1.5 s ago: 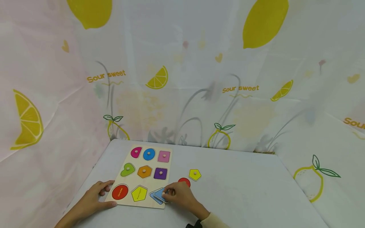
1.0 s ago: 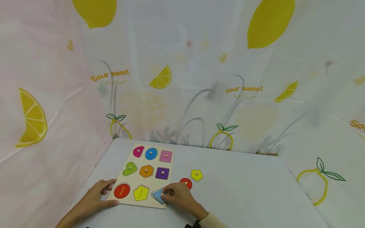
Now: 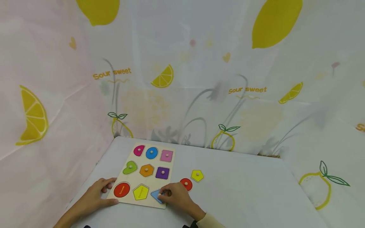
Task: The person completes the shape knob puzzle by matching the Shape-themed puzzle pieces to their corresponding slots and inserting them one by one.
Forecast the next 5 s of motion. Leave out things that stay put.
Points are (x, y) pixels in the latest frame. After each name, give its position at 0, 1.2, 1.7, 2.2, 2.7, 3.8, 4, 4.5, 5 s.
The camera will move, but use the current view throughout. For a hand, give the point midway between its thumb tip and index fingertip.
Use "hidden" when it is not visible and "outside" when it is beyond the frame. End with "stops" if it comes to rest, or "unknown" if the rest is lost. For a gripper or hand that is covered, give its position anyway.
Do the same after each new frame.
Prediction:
yellow pentagon knob piece: (197, 175) (197, 175) (197, 175) (198, 175) (198, 176) (190, 175) (187, 177) (181, 179) (174, 181)
right hand: (156, 198) (178, 180) (192, 176) (195, 176) (195, 176) (187, 175) (184, 176) (177, 178) (170, 180)

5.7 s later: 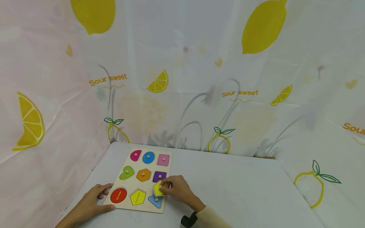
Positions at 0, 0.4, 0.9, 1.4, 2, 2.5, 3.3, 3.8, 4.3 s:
yellow pentagon knob piece: (160, 188) (152, 192) (142, 195) (137, 197) stops
right hand: (156, 189) (148, 192) (140, 196) (135, 197) (133, 198) (133, 197) (153, 190) (173, 186) (179, 188)

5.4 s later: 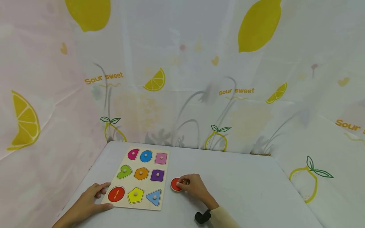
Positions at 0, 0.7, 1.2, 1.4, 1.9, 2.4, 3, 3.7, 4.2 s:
red circle knob piece: (177, 184) (169, 186) (159, 186) (154, 187) (141, 189) (129, 193) (117, 195) (116, 195) (114, 194)
right hand: (174, 185) (166, 187) (155, 187) (151, 188) (138, 190) (127, 194) (116, 195) (113, 195) (111, 193)

